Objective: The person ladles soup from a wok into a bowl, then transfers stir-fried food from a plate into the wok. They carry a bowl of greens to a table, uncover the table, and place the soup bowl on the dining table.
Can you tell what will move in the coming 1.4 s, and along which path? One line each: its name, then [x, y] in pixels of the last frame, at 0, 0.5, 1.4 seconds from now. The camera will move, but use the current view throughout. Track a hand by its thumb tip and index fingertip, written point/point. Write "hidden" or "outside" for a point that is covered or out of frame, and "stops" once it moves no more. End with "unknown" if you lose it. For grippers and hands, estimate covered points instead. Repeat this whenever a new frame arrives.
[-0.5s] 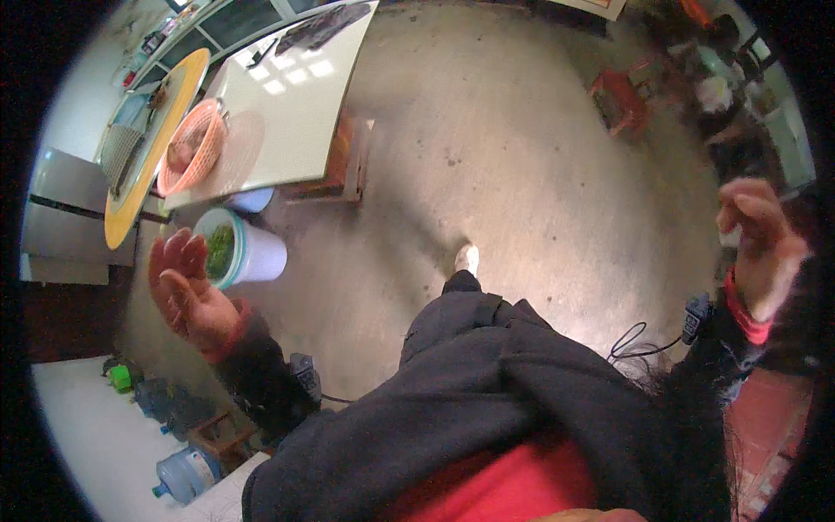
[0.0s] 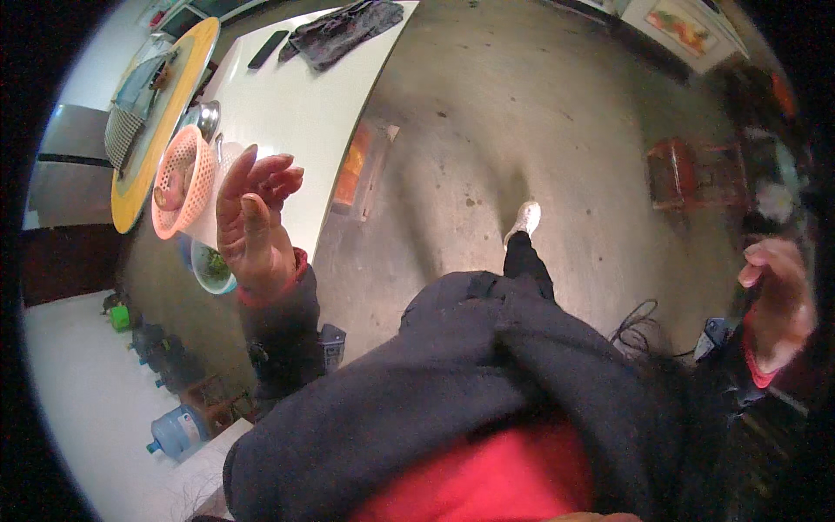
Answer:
left hand: [243, 203]/[254, 149] [229, 182]/[228, 176] unknown
right hand: [808, 347]/[770, 253] [708, 56]/[680, 64] unknown

